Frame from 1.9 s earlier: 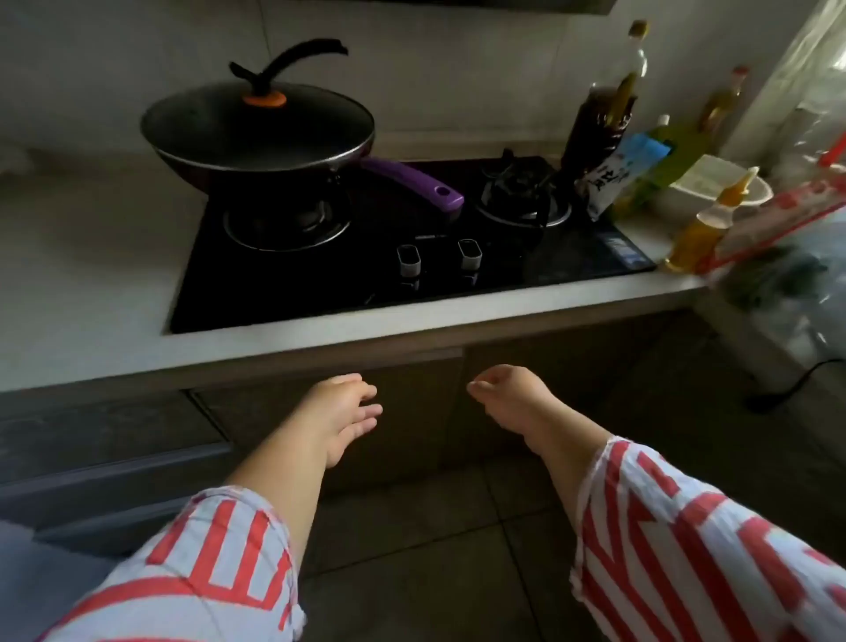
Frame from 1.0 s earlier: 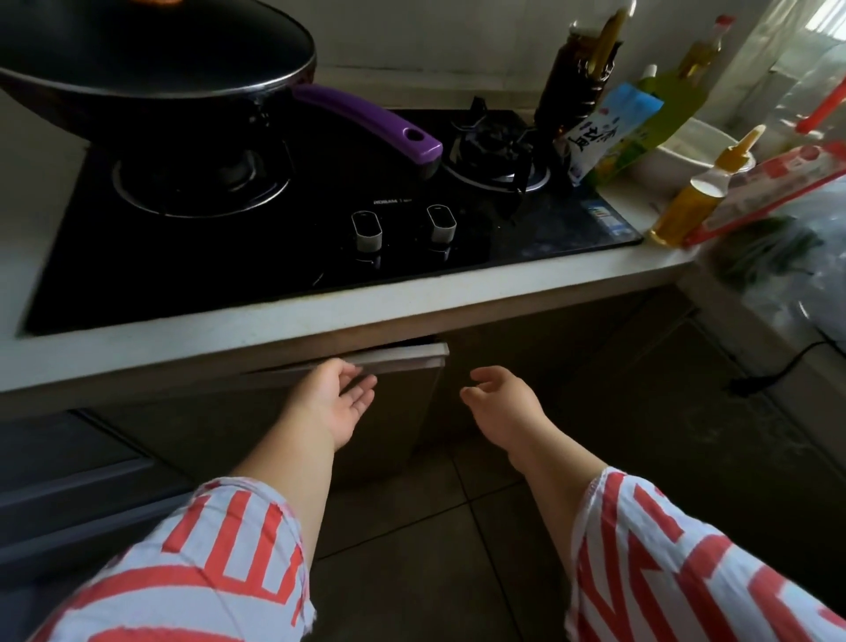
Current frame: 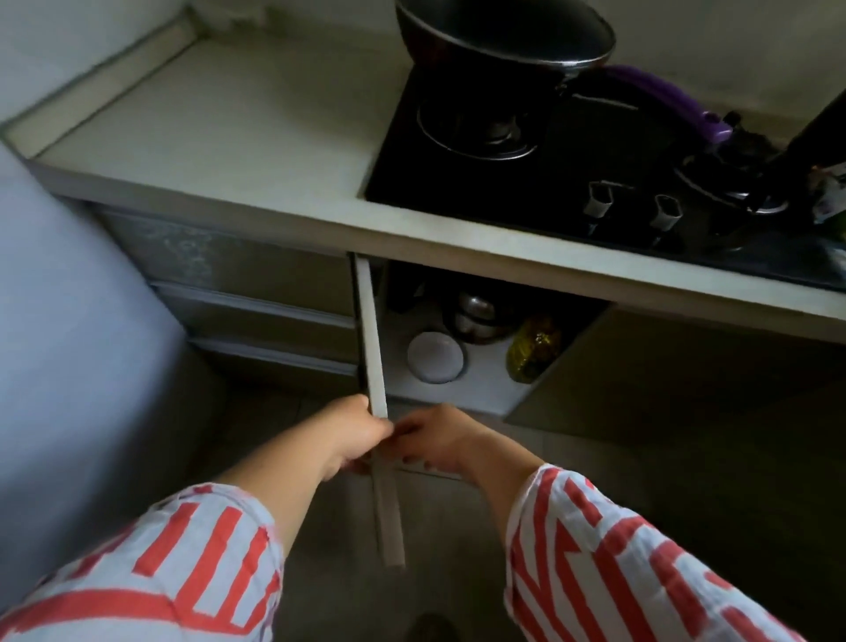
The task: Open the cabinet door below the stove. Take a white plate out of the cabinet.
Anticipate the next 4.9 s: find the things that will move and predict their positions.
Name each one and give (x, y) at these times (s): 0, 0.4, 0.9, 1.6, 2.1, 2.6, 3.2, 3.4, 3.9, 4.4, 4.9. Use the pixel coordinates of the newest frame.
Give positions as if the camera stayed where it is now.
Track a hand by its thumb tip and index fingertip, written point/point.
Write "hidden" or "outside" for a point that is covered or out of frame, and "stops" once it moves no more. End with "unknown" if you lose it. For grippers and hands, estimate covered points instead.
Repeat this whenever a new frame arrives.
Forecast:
olive cabinet door with silver trim: (374, 390) (318, 425) (324, 422) (270, 361) stops
white plate with dark rim: (435, 356) (435, 356) (435, 356) (435, 356) (435, 356) (435, 356) (435, 365) (434, 374) (444, 389) (435, 376) (317, 241)
left hand: (394, 423)/(387, 417) (272, 404)/(270, 369) (277, 376)/(269, 339) (425, 366)/(429, 362) (405, 377)/(409, 375) (395, 383)/(396, 378) (397, 381)/(397, 378) (405, 383)/(391, 378) (397, 392)/(402, 383) (369, 390)/(356, 367) (224, 251)/(242, 241)
right hand: (374, 450)/(377, 438) (309, 438)/(321, 420) (378, 412)/(389, 401) (486, 385)/(483, 387) (454, 392)/(453, 388) (443, 383)/(442, 381) (447, 387)/(451, 391) (457, 400)/(458, 402) (490, 408)/(482, 412) (502, 383)/(496, 393) (404, 257)/(388, 270)

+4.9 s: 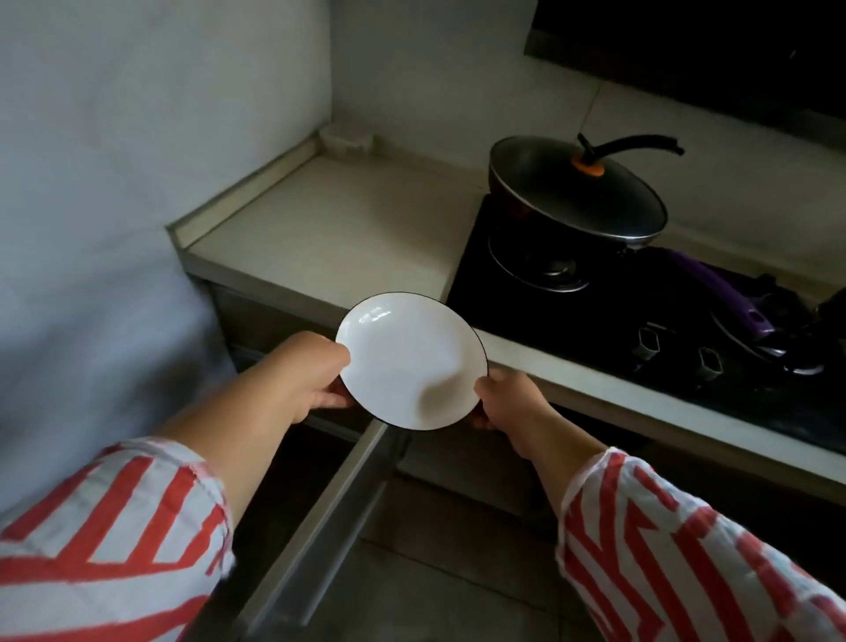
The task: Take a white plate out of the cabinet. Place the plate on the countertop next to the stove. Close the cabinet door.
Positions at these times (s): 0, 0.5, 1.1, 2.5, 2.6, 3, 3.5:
olive cabinet door with silver trim: (337, 529) (337, 529) (337, 529) (378, 506) (393, 512) (483, 509) (583, 506)
white plate with dark rim: (411, 360) (385, 247) (387, 238) stops
left hand: (341, 363)/(350, 351) (339, 247)/(352, 236) (343, 246)/(354, 233) (362, 472)/(351, 472) (385, 483)/(373, 482) unknown
right hand: (482, 385)/(468, 395) (438, 273)/(428, 275) (432, 259)/(422, 265) (532, 462)/(521, 457) (552, 476)/(544, 475) (631, 516)/(624, 517) (621, 521)/(611, 516)

